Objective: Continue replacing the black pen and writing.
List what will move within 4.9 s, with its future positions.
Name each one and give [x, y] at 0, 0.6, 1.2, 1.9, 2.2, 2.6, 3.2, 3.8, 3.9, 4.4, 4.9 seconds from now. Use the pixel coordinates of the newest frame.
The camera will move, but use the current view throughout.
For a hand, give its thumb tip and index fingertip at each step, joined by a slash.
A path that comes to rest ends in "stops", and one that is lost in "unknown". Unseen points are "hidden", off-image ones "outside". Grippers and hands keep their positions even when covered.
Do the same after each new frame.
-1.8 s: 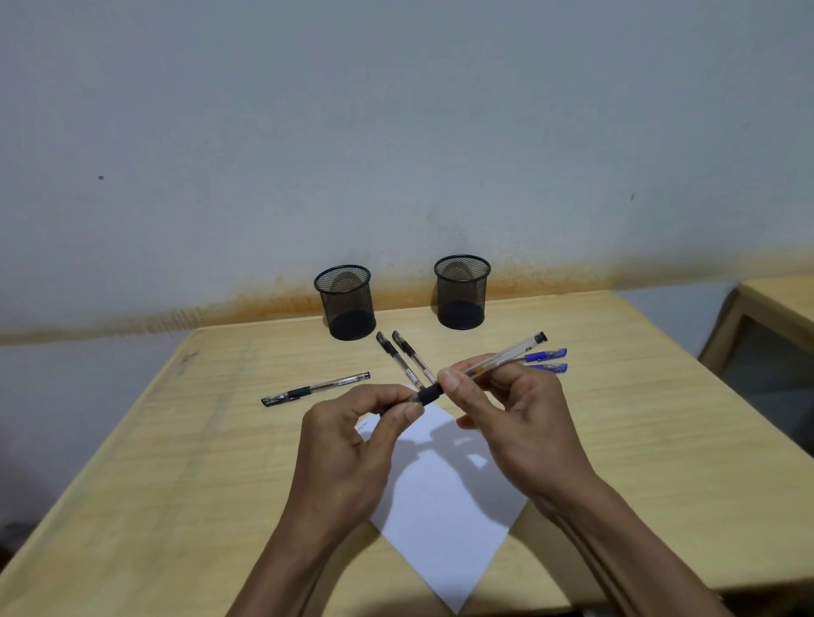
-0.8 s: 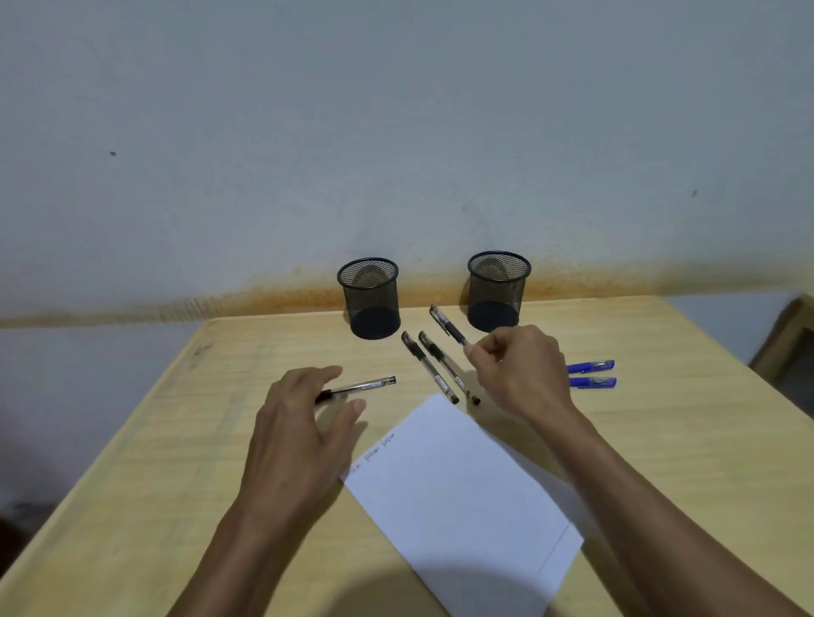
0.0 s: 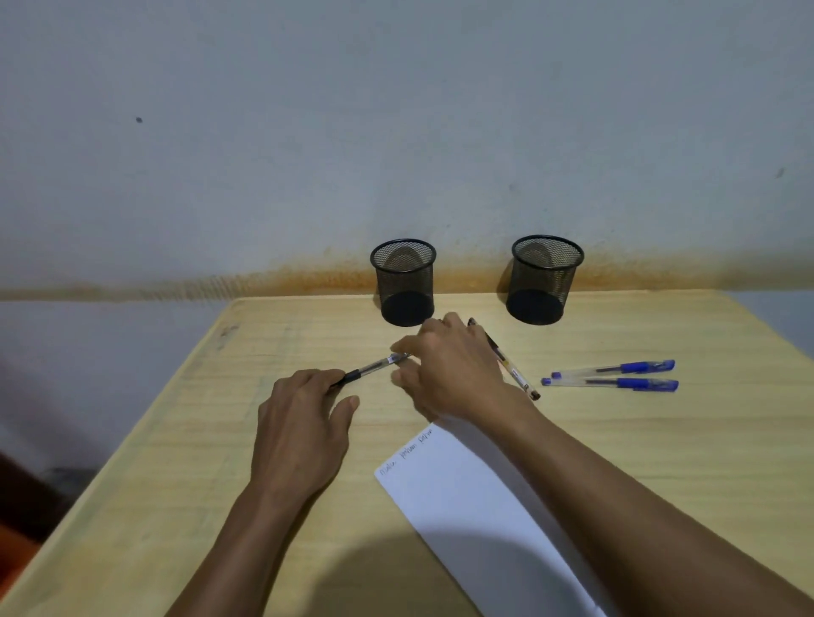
black gel pen: [369, 369] [393, 380] [591, 355] [602, 411] [559, 414] [509, 389] [497, 390] [499, 389] [499, 389] [500, 390] [527, 397]
black pen cap: hidden [335, 395] [447, 410] [336, 403] [333, 405] stops
left hand: [351, 402]/[341, 377] [350, 390]/[364, 385] [445, 421]/[451, 434] [340, 401]/[336, 420] [393, 432]/[379, 403] [429, 478]/[422, 445] [428, 477]/[419, 446] [428, 475]/[419, 445] [428, 474]/[419, 443] [429, 475]/[422, 443] [392, 454]/[391, 440]
right hand: [394, 363]/[392, 342] [412, 369]/[431, 362] [561, 341]/[546, 357] [526, 416]/[530, 421] [484, 435]/[491, 423] [457, 420]/[465, 414] [445, 421]/[453, 418] [450, 424]/[464, 420] [450, 422]/[464, 418] [449, 416]/[468, 418] [462, 411]/[476, 405]

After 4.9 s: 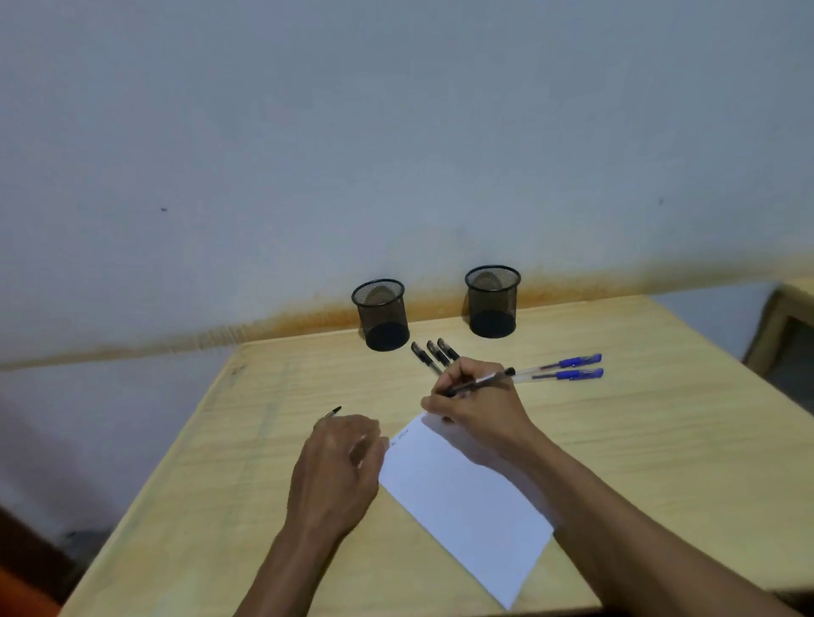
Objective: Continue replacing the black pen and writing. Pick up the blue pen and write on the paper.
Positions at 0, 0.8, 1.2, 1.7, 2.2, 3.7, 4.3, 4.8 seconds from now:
black gel pen: [472, 384] [658, 360] [701, 383] [708, 380] [709, 368] outside hidden hidden
black pen cap: [329, 416] [498, 386] [575, 403] [597, 393] [611, 386] hidden hidden hidden
left hand: [378, 445]/[377, 435] [487, 382]/[496, 375] [559, 407]/[565, 395] [581, 400]/[597, 390] [609, 389]/[621, 380] outside outside outside
right hand: [429, 403]/[439, 397] [619, 358]/[625, 350] [668, 377]/[659, 381] [674, 372]/[665, 382] [681, 362]/[665, 368] outside outside outside

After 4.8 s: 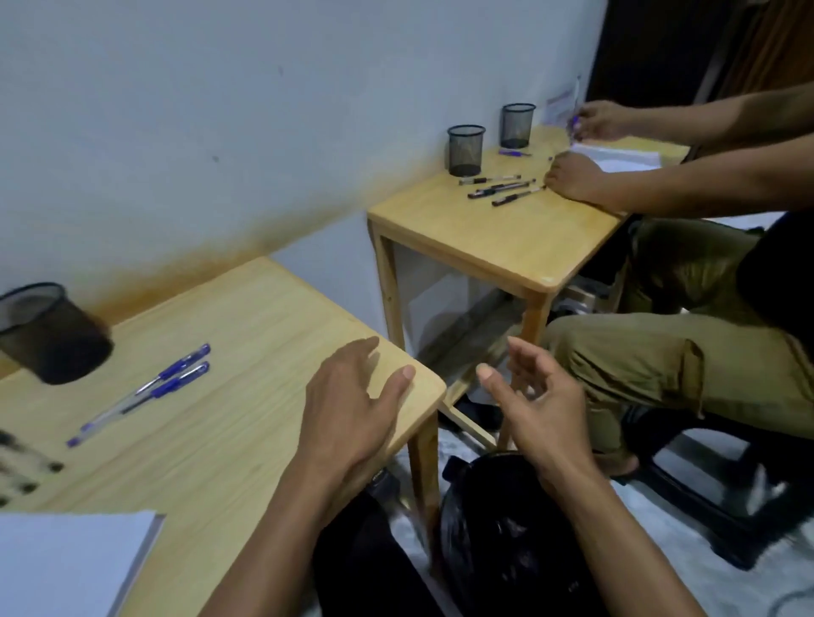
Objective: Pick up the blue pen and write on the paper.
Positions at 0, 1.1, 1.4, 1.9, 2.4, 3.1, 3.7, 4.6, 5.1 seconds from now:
blue gel pen: [140, 402] [125, 406] [125, 411] outside outside outside outside outside outside
blue pen cap: [193, 373] hidden hidden outside outside outside outside stops
left hand: [407, 367]/[376, 338] outside outside outside outside outside outside outside outside
right hand: [480, 369]/[503, 335] [122, 393]/[127, 392] [119, 405]/[131, 400] outside outside outside outside outside outside

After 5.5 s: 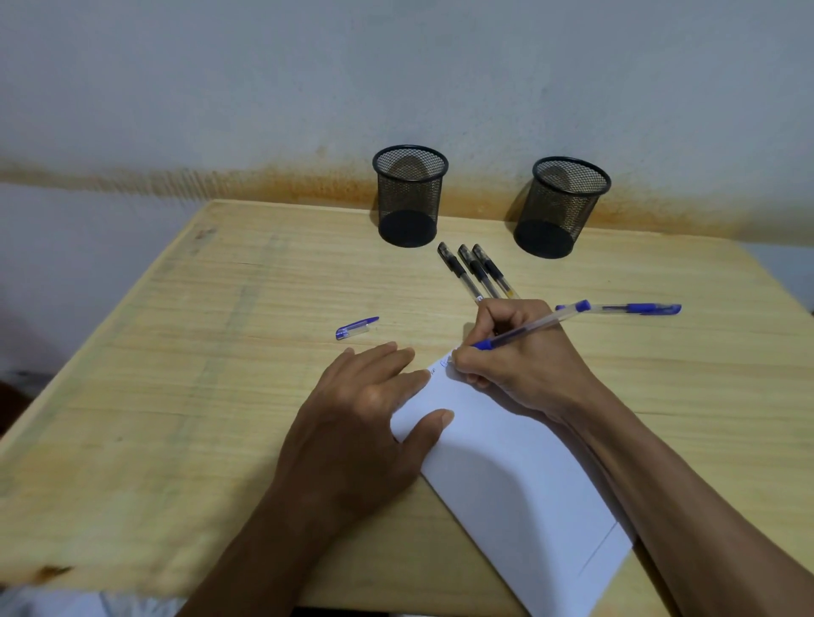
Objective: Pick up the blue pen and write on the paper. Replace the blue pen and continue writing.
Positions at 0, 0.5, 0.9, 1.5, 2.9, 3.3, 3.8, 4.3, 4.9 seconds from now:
blue gel pen: [524, 329] [526, 329] [531, 328] [558, 321] outside outside [744, 389] [606, 327] [620, 331]
blue pen cap: [356, 328] [356, 328] [356, 328] [356, 328] [574, 357] [562, 352] [557, 343] [545, 294] [565, 294]
left hand: [440, 413]/[419, 377] [438, 412]/[418, 376] [437, 411]/[417, 376] [425, 395]/[414, 372] [572, 362]/[589, 359] [578, 356]/[599, 349] [575, 340]/[583, 338] [454, 356]/[410, 322] [430, 376]/[397, 349]
right hand: [457, 359]/[477, 358] [458, 357]/[478, 355] [463, 356]/[483, 355] [476, 335]/[488, 337] [659, 347]/[659, 347] [673, 352]/[658, 342] [640, 374]/[615, 359] [580, 315]/[579, 333] [606, 297]/[614, 322]

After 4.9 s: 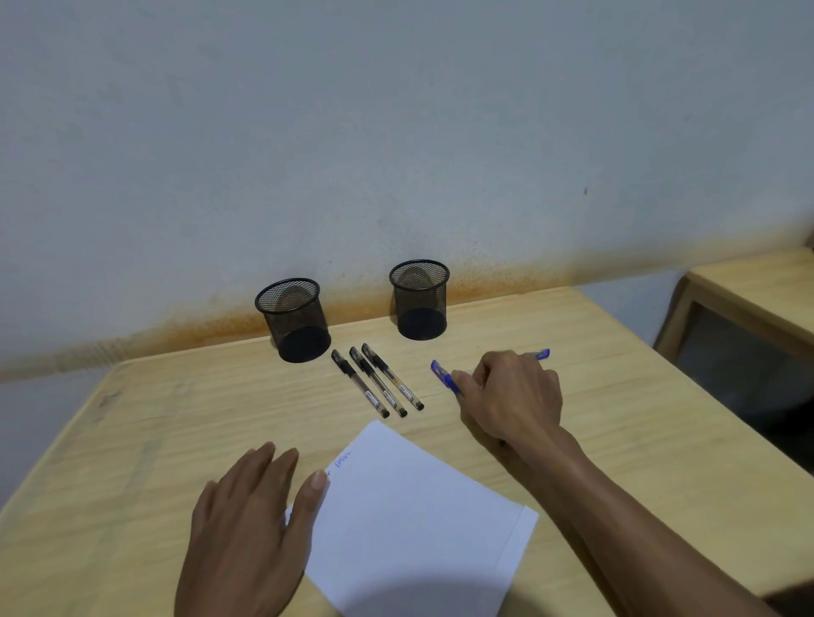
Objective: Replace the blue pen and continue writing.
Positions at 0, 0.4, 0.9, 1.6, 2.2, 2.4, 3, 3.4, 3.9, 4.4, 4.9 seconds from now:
blue gel pen: [523, 359] [502, 368] [459, 363] [408, 394] [459, 342] [434, 369] [425, 400] stops
blue pen cap: [541, 355] [497, 376] [417, 413] [356, 439] [264, 431] [287, 412] [285, 420] stops
left hand: [314, 483]/[298, 463] [319, 484]/[297, 460] [327, 474]/[305, 453] [350, 450]/[355, 447] [263, 440]/[269, 448] [285, 410]/[279, 445] [338, 491]/[333, 448] [336, 499]/[335, 453] [336, 503]/[338, 458] stops
right hand: [463, 365]/[479, 383] [488, 360]/[494, 356] [455, 357]/[449, 363] [381, 403]/[377, 408] [436, 348]/[432, 358] [409, 375]/[404, 381] [371, 428]/[378, 420] [370, 447]/[370, 435] [361, 449]/[372, 443] [362, 444]/[374, 440] [365, 443]/[377, 439]

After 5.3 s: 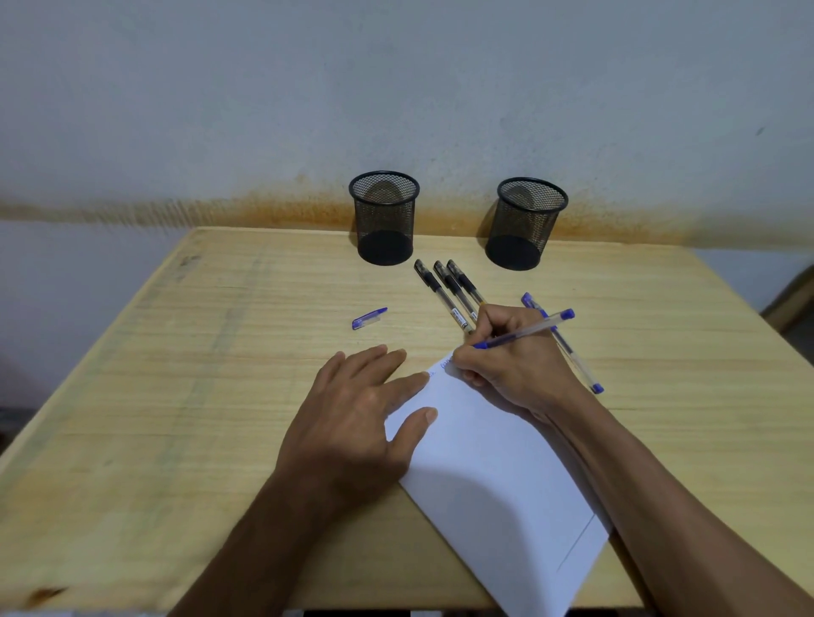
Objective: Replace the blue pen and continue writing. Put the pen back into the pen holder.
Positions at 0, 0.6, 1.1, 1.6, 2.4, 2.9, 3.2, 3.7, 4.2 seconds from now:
blue gel pen: [516, 333] [516, 331] [561, 333] [673, 367] [767, 342] [711, 323] [653, 326] [627, 339] [564, 344]
blue pen cap: [369, 318] [369, 318] [367, 320] [420, 300] [556, 350] [556, 339] [542, 331] [553, 300] [534, 305]
left hand: [429, 409]/[423, 371] [429, 407]/[423, 368] [373, 327]/[367, 309] [417, 302]/[422, 314] [570, 356]/[582, 349] [581, 342]/[590, 334] [540, 336]/[560, 323] [570, 312]/[577, 277] [506, 320]/[490, 288]
right hand: [455, 357]/[475, 355] [462, 351]/[478, 354] [484, 337]/[500, 338] [605, 365]/[618, 353] [711, 340]/[680, 337] [663, 335]/[643, 325] [693, 322]/[710, 312] [620, 325]/[621, 334] [597, 316]/[593, 332]

